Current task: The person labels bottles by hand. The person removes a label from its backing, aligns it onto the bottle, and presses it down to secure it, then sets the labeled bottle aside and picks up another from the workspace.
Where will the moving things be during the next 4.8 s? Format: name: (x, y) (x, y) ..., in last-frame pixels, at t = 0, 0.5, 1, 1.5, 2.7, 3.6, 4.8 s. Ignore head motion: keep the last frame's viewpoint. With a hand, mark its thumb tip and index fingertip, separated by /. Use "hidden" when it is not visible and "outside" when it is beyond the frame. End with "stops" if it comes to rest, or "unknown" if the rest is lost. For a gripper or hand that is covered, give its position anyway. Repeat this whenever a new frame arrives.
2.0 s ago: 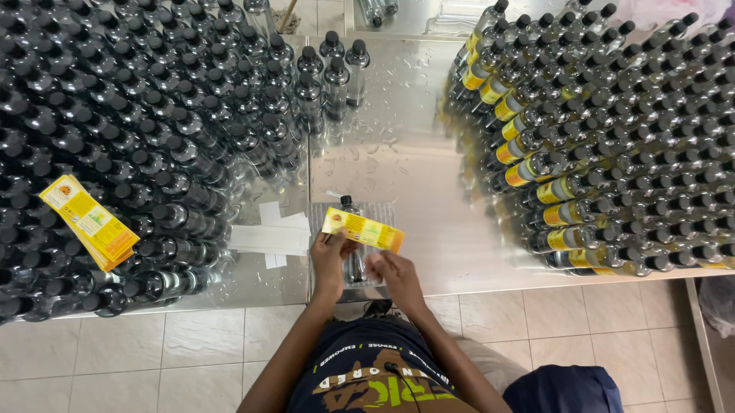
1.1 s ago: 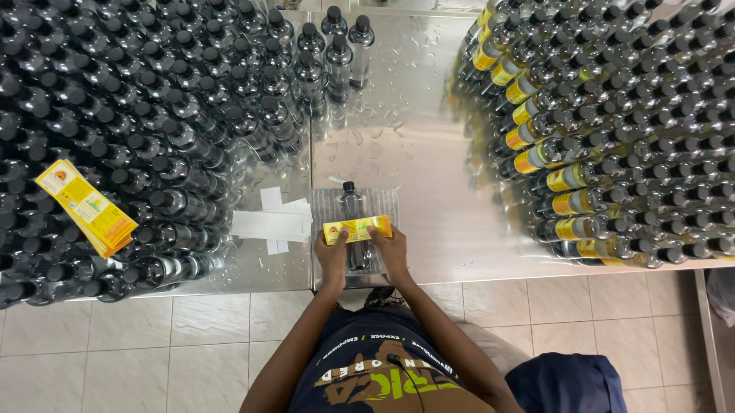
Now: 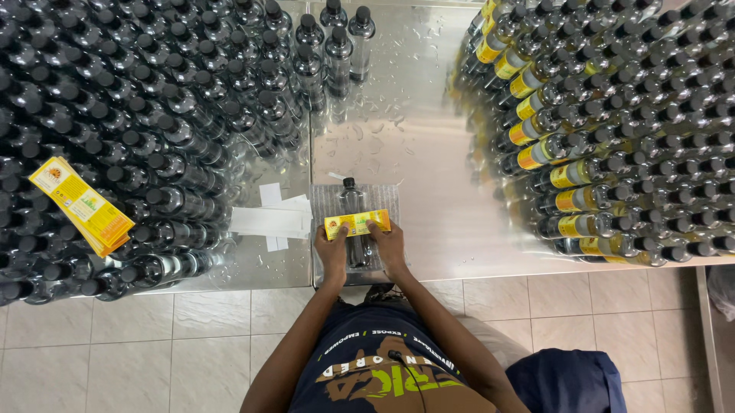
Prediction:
clear bottle with black cap: (355, 224) (355, 224) (355, 224) (355, 224) (368, 246) (351, 217) (346, 229)
yellow printed label: (357, 224) (357, 224) (357, 223) (356, 223) (387, 268) (369, 226) (358, 234)
left hand: (350, 224)/(341, 229) (349, 224)/(341, 229) (352, 222)/(341, 227) (363, 241)/(335, 232) (363, 192)/(366, 189) (317, 177)/(314, 184) (326, 186)/(354, 188)
right hand: (363, 221)/(369, 220) (363, 220)/(369, 220) (363, 221)/(369, 222) (357, 240)/(378, 225) (384, 219)/(387, 196) (366, 254)/(398, 206) (341, 306)/(376, 231)

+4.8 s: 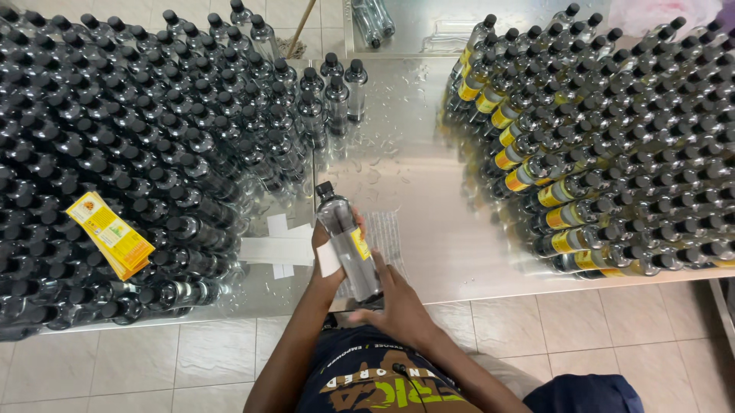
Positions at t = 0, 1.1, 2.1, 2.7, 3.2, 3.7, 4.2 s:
clear bottle with black cap: (348, 243) (402, 224) (535, 211) (537, 195) stops
yellow printed label: (358, 243) (404, 232) (524, 215) (528, 199) stops
clear bottle with black cap: hidden hidden hidden hidden (289, 150) (364, 242) (355, 253)
left hand: (330, 211)/(355, 212) (395, 221)/(395, 204) (342, 275)/(339, 254) (255, 284)/(258, 273) (136, 270)/(111, 247) (133, 270)/(126, 263) (94, 279)/(79, 282)
right hand: (346, 319)/(376, 248) (398, 268)/(402, 247) (495, 212)/(528, 224) (385, 207)/(381, 195) (282, 171)/(296, 157) (350, 254)/(372, 244) (351, 252)/(368, 233)

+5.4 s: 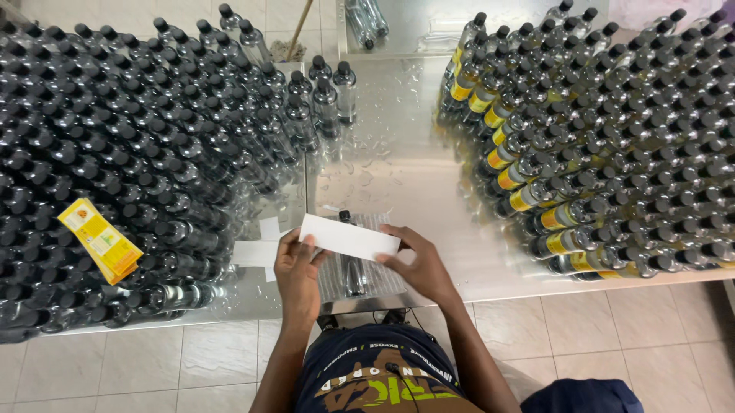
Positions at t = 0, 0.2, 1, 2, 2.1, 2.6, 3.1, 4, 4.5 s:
yellow printed label: (350, 239) (347, 241) (349, 241) (327, 257) (327, 259) (345, 257) (367, 257) (390, 259) (364, 243)
white label backing strip: (350, 239) (348, 241) (351, 241) (333, 258) (333, 260) (350, 257) (368, 257) (389, 259) (361, 247)
left hand: (309, 239)/(303, 230) (312, 250)/(302, 238) (337, 247)/(337, 236) (315, 255)/(317, 242) (312, 255)/(317, 247) (329, 254)/(334, 244) (361, 252)/(366, 246) (381, 247)/(390, 240) (334, 257)/(344, 251)
right hand: (377, 259)/(381, 226) (387, 249)/(392, 220) (343, 251)/(350, 230) (314, 266)/(319, 240) (314, 268)/(319, 241) (330, 250)/(330, 239) (368, 248)/(366, 244) (396, 251)/(393, 242) (384, 241)/(380, 237)

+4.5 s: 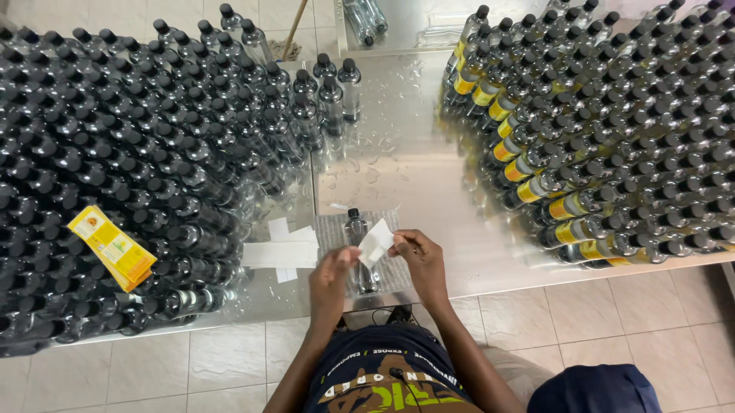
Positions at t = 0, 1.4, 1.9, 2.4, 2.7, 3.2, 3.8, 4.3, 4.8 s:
yellow printed label: (377, 242) (401, 220) (394, 223) (369, 223) (369, 249) (361, 256) stops
white label backing strip: (372, 245) (277, 247) stops
left hand: (348, 257)/(357, 250) (258, 253)/(229, 250) (392, 234)/(386, 220) (358, 227)/(350, 226) (359, 258)/(353, 259) (355, 259)/(351, 260) stops
right hand: (396, 239)/(391, 235) (414, 229)/(408, 228) (404, 220)/(399, 216) (384, 264)/(375, 269) (379, 255)/(381, 254) (375, 255)/(384, 263) (372, 250)/(378, 249) stops

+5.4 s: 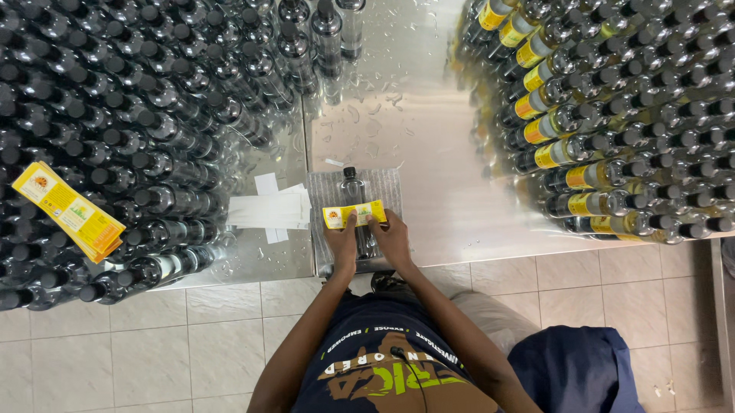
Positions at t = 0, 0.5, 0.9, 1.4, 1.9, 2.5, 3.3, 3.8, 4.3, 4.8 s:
clear bottle with black cap: (357, 213) (357, 213) (357, 214) (346, 242) (370, 253) (371, 249) (371, 242) (370, 231) (371, 216) (386, 235)
yellow printed label: (355, 215) (360, 214) (362, 214) (369, 224) (400, 246) (388, 264) (389, 261) (382, 241) (380, 210) (389, 233)
left hand: (359, 211)/(348, 213) (365, 243)/(343, 225) (330, 232)/(337, 223) (314, 182)/(326, 178) (353, 192)/(357, 197) (357, 189)/(361, 195) (361, 183)/(366, 190) (367, 182)/(369, 187) (366, 182)/(362, 186) (353, 163)/(358, 167)
right hand: (367, 214)/(374, 214) (364, 235)/(385, 218) (355, 248)/(366, 229) (380, 256)/(359, 268) (380, 182)/(362, 171) (405, 195)/(358, 154) (384, 219)/(378, 165) (378, 221)/(388, 170) (371, 225)/(385, 183) (420, 275)/(389, 252)

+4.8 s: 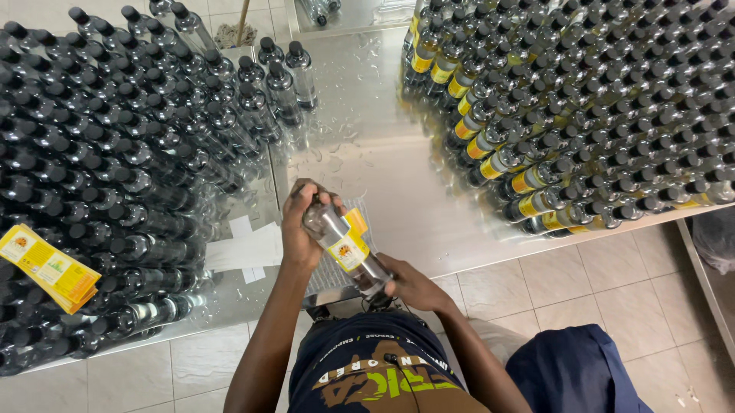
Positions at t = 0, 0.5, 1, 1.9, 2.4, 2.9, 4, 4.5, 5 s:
clear bottle with black cap: (347, 248) (358, 282) (359, 258) (345, 244) (339, 236) (342, 228) (446, 225) (511, 190) (509, 186)
yellow printed label: (349, 247) (376, 276) (376, 265) (353, 250) (343, 243) (346, 238) (439, 233) (500, 196) (499, 190)
left hand: (309, 188)/(315, 192) (302, 184)/(336, 182) (346, 197)/(367, 195) (333, 212)/(349, 218) (321, 194)/(338, 203) (308, 196)/(327, 201) (403, 248)/(394, 216) (328, 262)/(327, 250) (220, 304)/(214, 292)
right hand: (380, 278)/(355, 267) (415, 293)/(383, 333) (404, 286)/(358, 298) (368, 279)/(347, 288) (349, 276)/(349, 268) (339, 275)/(357, 247) (416, 255)/(430, 229) (475, 198)/(512, 199) (405, 201)/(432, 193)

